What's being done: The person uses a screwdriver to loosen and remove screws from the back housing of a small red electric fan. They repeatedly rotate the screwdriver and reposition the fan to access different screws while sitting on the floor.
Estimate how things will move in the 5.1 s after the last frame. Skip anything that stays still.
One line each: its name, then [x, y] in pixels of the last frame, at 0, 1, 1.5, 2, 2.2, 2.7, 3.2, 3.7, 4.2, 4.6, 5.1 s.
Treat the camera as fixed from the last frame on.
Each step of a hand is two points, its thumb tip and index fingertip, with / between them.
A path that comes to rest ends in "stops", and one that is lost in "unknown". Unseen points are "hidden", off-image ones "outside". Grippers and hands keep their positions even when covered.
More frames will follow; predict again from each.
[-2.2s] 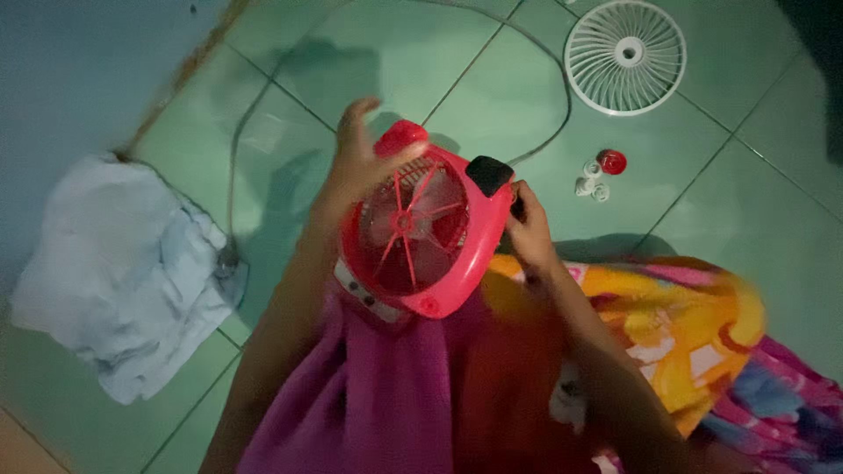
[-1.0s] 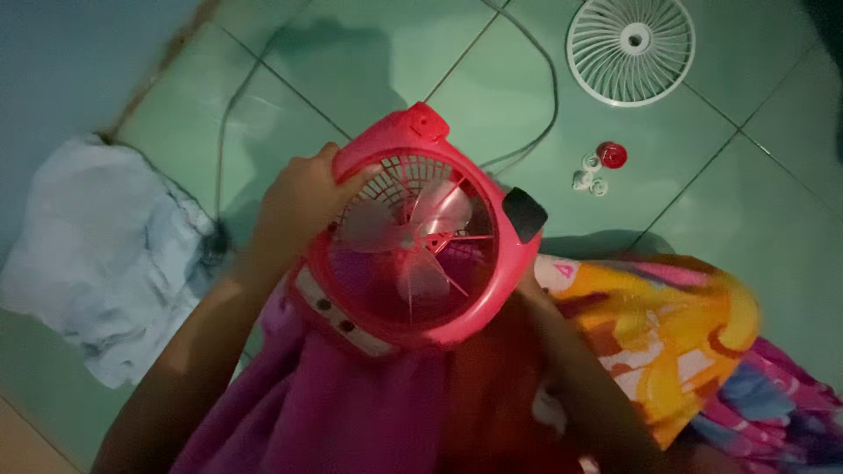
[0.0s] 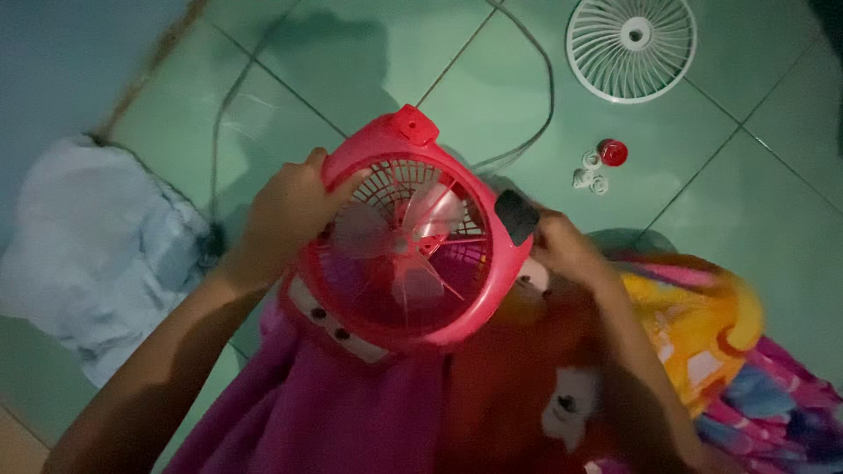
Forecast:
small red electric fan: [406, 240] [403, 254] [406, 232] [409, 231] [402, 234] [388, 234] [382, 231] [385, 228] [387, 231] [385, 242] [391, 249]
left hand: [365, 174]/[322, 176] [357, 188]/[323, 188] [357, 169]/[318, 177] [352, 173]/[320, 183] [350, 178]/[316, 188] [338, 175]/[306, 182] [333, 173]/[297, 174] [334, 171]/[295, 170] [344, 173]/[307, 174] [349, 180]/[311, 173] [361, 184]/[335, 178]
right hand: [516, 242]/[513, 220] [477, 236]/[481, 215] [490, 219]/[493, 204] [483, 217]/[484, 208] [479, 220]/[481, 194] [466, 212]/[464, 193] [456, 224]/[458, 195] [477, 214]/[476, 191] [510, 240]/[490, 203] [504, 240]/[472, 217] [531, 285]/[479, 239]

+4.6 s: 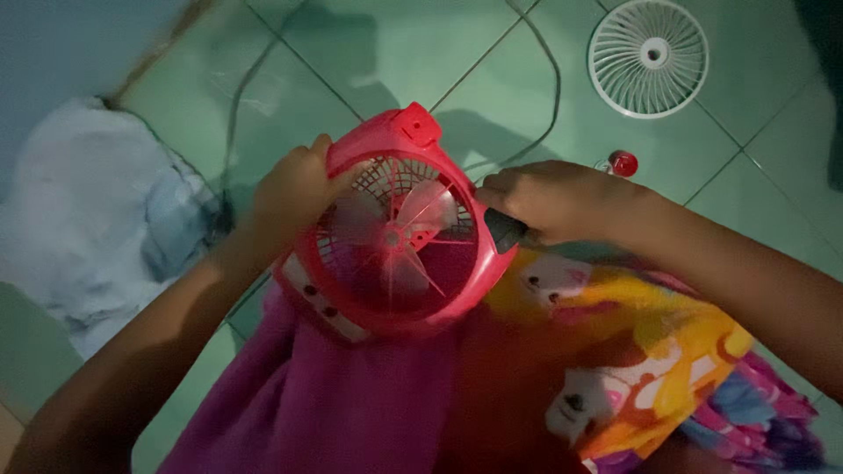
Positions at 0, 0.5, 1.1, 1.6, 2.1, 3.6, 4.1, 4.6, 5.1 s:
small red electric fan: [399, 230] [406, 237] [423, 212] [384, 189] [418, 213] [450, 195] [450, 198] [457, 203] [457, 207]
black and yellow screwdriver: hidden hidden hidden [480, 258] [483, 248] [535, 131] [519, 124] [508, 128] [515, 134]
left hand: [367, 168]/[328, 159] [379, 172]/[351, 166] [420, 136]/[400, 106] [434, 233]/[428, 159] [415, 196]/[425, 111] [445, 87]/[452, 91] [448, 87]/[442, 123] [461, 109]/[453, 119] [452, 118]/[427, 134]
right hand: [517, 235]/[488, 210] [544, 277]/[496, 231] [502, 267]/[509, 225] [438, 195]/[450, 176] [499, 254]/[476, 237] [541, 120]/[569, 128] [520, 116]/[551, 125] [502, 130]/[525, 115] [514, 145]/[534, 136]

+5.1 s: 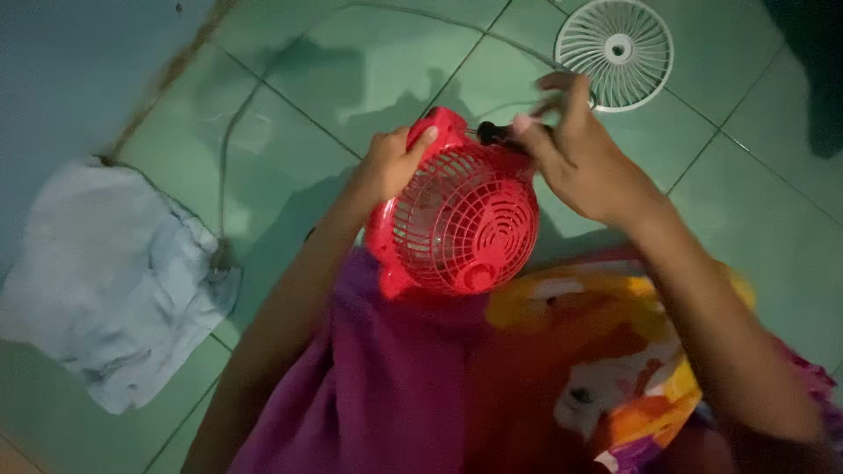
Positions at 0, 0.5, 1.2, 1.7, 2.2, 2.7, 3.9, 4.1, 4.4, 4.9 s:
small red electric fan: [452, 213] [432, 229] [423, 227] [458, 243] [459, 252] [459, 253] [458, 264] [459, 263] [452, 265] [471, 261]
black and yellow screwdriver: [501, 134] [449, 146] [472, 157] [511, 170] [534, 203] [535, 194] [528, 214] [533, 217] [523, 212] [551, 218]
left hand: [436, 128]/[414, 146] [393, 166]/[368, 167] [391, 175]/[341, 130] [447, 215]/[410, 147] [442, 231]/[422, 204] [449, 228]/[416, 184] [419, 216]/[426, 189] [417, 217]/[426, 189] [418, 216]/[426, 188] [438, 199]/[451, 178]
right hand: [500, 145]/[518, 134] [518, 169]/[481, 142] [503, 182]/[500, 156] [565, 147]/[541, 163] [584, 185]/[575, 188] [581, 160]/[576, 197] [562, 238]/[584, 192] [596, 182]/[573, 216] [571, 238]/[570, 213] [613, 191]/[595, 236]

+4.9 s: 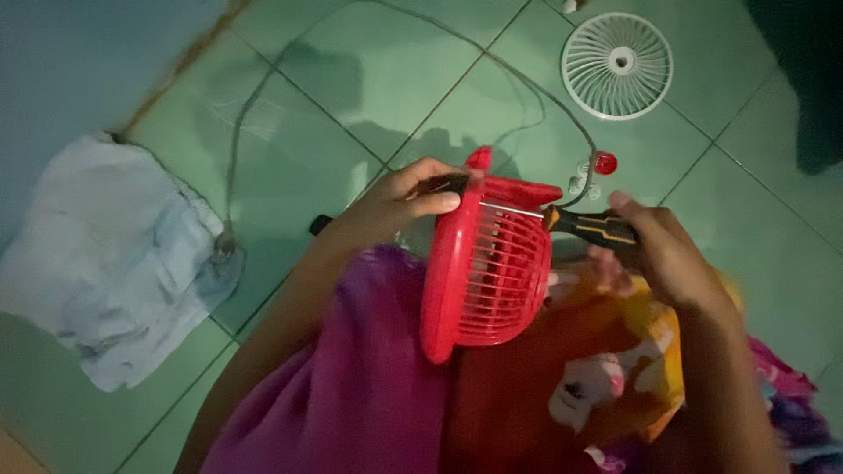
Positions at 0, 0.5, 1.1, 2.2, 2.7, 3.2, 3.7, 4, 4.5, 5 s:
black and yellow screwdriver: [562, 221] [573, 241] [548, 228] [546, 222] [549, 226] [537, 220] [527, 210] [529, 215] [543, 218] [550, 228]
left hand: [457, 197]/[467, 178] [458, 252]/[456, 205] [433, 241]/[434, 196] [464, 240]/[459, 213] [465, 248]/[456, 219] [453, 237]/[444, 213] [445, 243]/[442, 216] [450, 232]/[440, 215] [469, 250]/[456, 213] [467, 253]/[446, 218]
right hand: [622, 199]/[601, 241] [614, 239]/[613, 252] [612, 212]/[598, 236] [577, 245]/[593, 212] [609, 219]/[605, 220] [578, 238]/[585, 209] [568, 179]/[564, 223] [579, 235]/[563, 207] [576, 225]/[575, 189] [584, 224]/[581, 227]

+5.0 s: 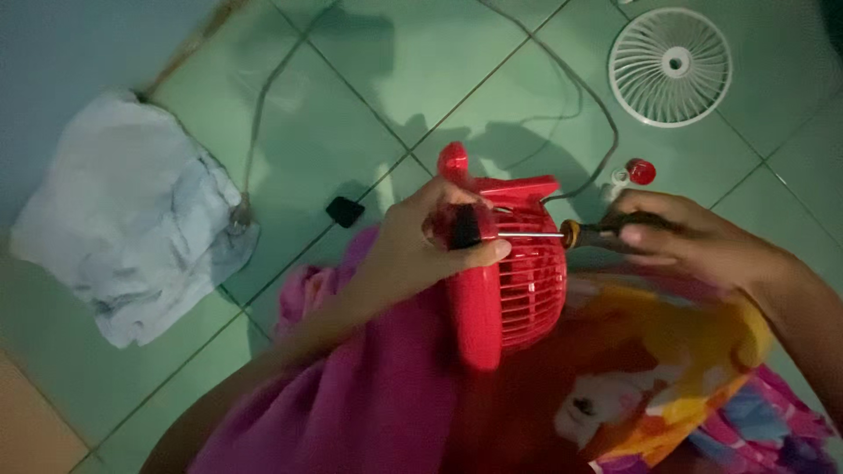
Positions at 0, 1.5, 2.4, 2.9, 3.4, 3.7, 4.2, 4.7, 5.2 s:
black and yellow screwdriver: [584, 234] [584, 247] [583, 250] [586, 248] [583, 265] [578, 264] [601, 264] [598, 254] [624, 247]
left hand: [499, 255]/[480, 214] [496, 254]/[489, 216] [497, 265]/[487, 220] [497, 255]/[488, 212] [496, 265]/[489, 220] [489, 269]/[482, 225] [504, 281]/[504, 224] [486, 262]/[490, 211] [489, 267]/[491, 213]
right hand: [621, 235]/[616, 237] [628, 264]/[624, 235] [614, 255]/[626, 271] [661, 237]/[639, 229] [607, 267]/[605, 277] [595, 296]/[618, 266] [625, 271]/[633, 247] [619, 276]/[642, 250] [636, 270]/[639, 248]

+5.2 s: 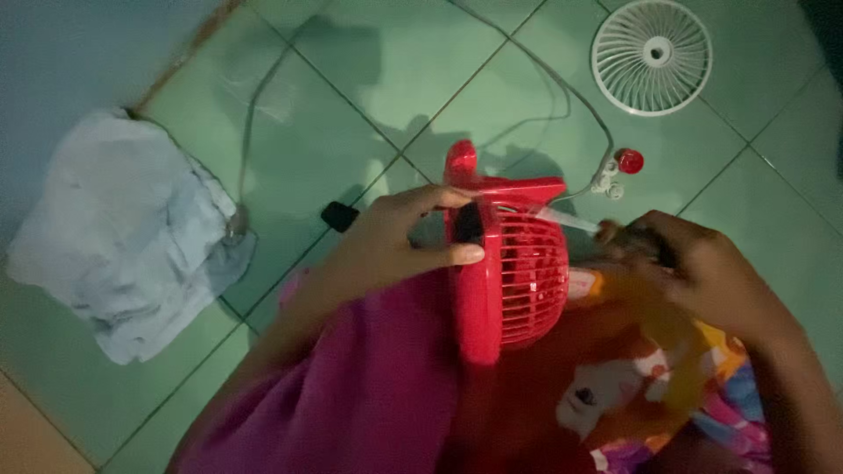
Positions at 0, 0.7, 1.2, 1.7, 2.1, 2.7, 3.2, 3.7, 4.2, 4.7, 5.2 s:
small red electric fan: [506, 261] [489, 257] [483, 260] [495, 253] [495, 255] [489, 253] [475, 252] [478, 253] [481, 254] [488, 246] [498, 249]
black and yellow screwdriver: [615, 236] [500, 142] [507, 138] [529, 128] [533, 128] [527, 125] [564, 226] [557, 229] [553, 226] [543, 173] [513, 127]
left hand: [479, 262]/[480, 208] [452, 260]/[437, 207] [435, 250]/[432, 197] [475, 238]/[448, 195] [477, 236]/[456, 190] [447, 226]/[445, 189] [418, 229]/[433, 189] [425, 232]/[436, 191] [433, 229]/[445, 188] [447, 203]/[445, 174] [463, 211]/[464, 189]
right hand: [628, 258]/[629, 236] [489, 165]/[508, 161] [496, 165]/[508, 163] [514, 157]/[522, 156] [520, 160]/[527, 155] [513, 158]/[518, 150] [583, 259]/[585, 225] [578, 256]/[578, 225] [569, 255]/[569, 220] [621, 150]/[579, 233] [577, 141]/[559, 138]

